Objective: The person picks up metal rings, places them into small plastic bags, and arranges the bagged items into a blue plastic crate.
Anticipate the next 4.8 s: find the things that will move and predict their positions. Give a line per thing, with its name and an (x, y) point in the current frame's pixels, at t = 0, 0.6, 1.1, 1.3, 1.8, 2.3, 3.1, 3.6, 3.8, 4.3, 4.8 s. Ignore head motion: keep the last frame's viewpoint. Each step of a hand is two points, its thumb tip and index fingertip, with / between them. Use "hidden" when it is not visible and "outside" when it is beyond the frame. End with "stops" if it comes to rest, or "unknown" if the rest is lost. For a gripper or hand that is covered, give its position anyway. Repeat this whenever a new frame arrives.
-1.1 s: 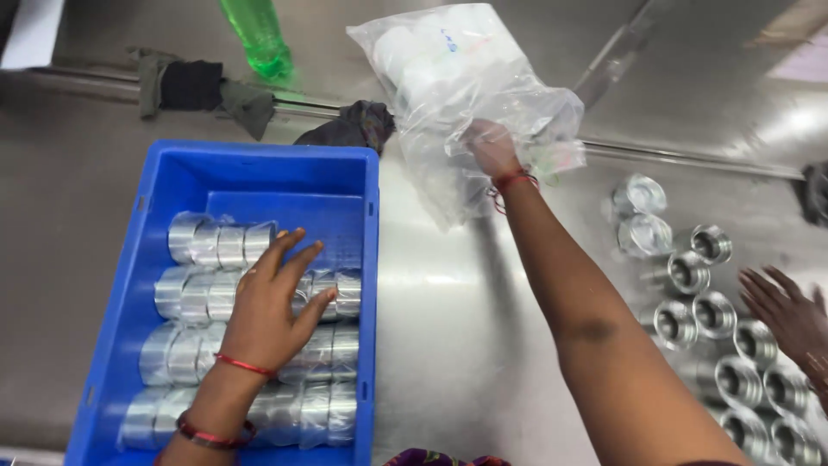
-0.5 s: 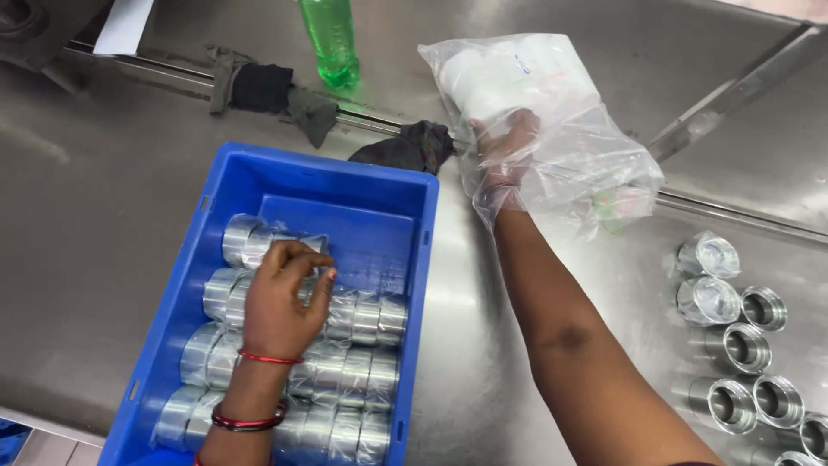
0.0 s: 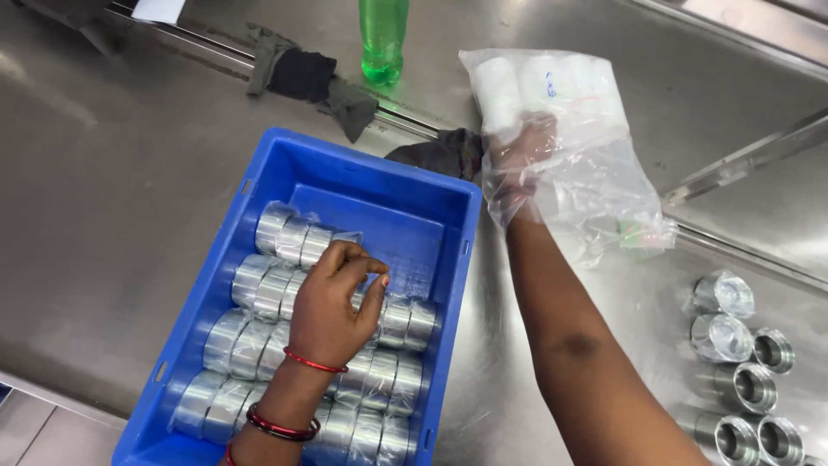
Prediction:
stack of small white plastic bags: hidden (536, 128) (559, 406) (591, 418) (631, 431) (689, 444) outside outside outside outside (582, 460)
large clear plastic bag: (567, 145) (578, 159) (609, 210) stops
yellow-green rubber band: hidden hidden (548, 404) (600, 433) (633, 426) hidden hidden hidden hidden hidden hidden
left hand: (386, 278)/(382, 269) (379, 301)/(376, 289) (525, 431)/(550, 416) (588, 439)/(589, 427) (636, 444)/(634, 437) (665, 391)/(665, 382) (677, 373)/(668, 371) (662, 255)/(662, 256) (651, 248)/(648, 246) (597, 367)/(603, 369) (556, 441)/(564, 417)
right hand: (497, 132)/(527, 123) (554, 148)/(538, 145) (562, 438)/(577, 394) (571, 456)/(601, 421) (606, 455)/(636, 427) outside/(712, 444) outside outside outside outside outside/(629, 460)

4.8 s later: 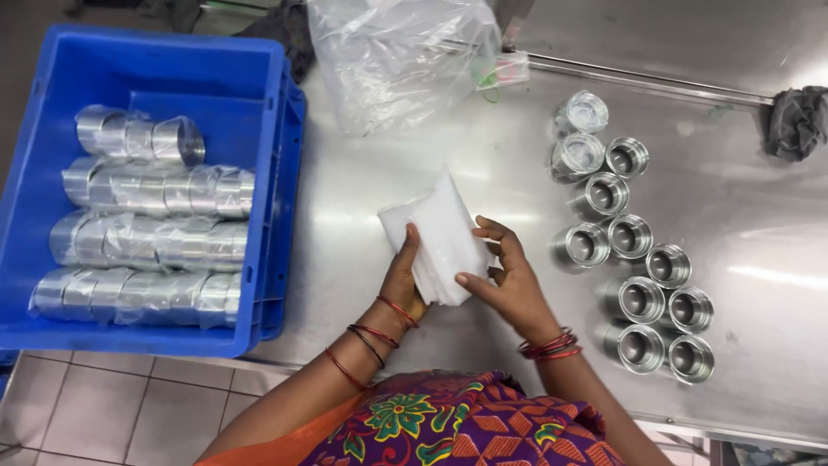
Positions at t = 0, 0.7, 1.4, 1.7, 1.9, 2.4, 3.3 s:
stack of small white plastic bags: (440, 242) (447, 306) (450, 303) (448, 299) (443, 294) (446, 295) (436, 185)
left hand: (407, 226)/(438, 223) (435, 322)/(424, 286) (430, 317)/(422, 293) (424, 305)/(419, 289) (440, 304)/(415, 281) (413, 300)/(413, 290) (395, 167)/(412, 160)
right hand: (462, 277)/(479, 229) (467, 350)/(485, 280) (469, 318)/(486, 278) (470, 322)/(483, 280) (458, 321)/(477, 275) (480, 321)/(487, 275) (529, 308)/(535, 274)

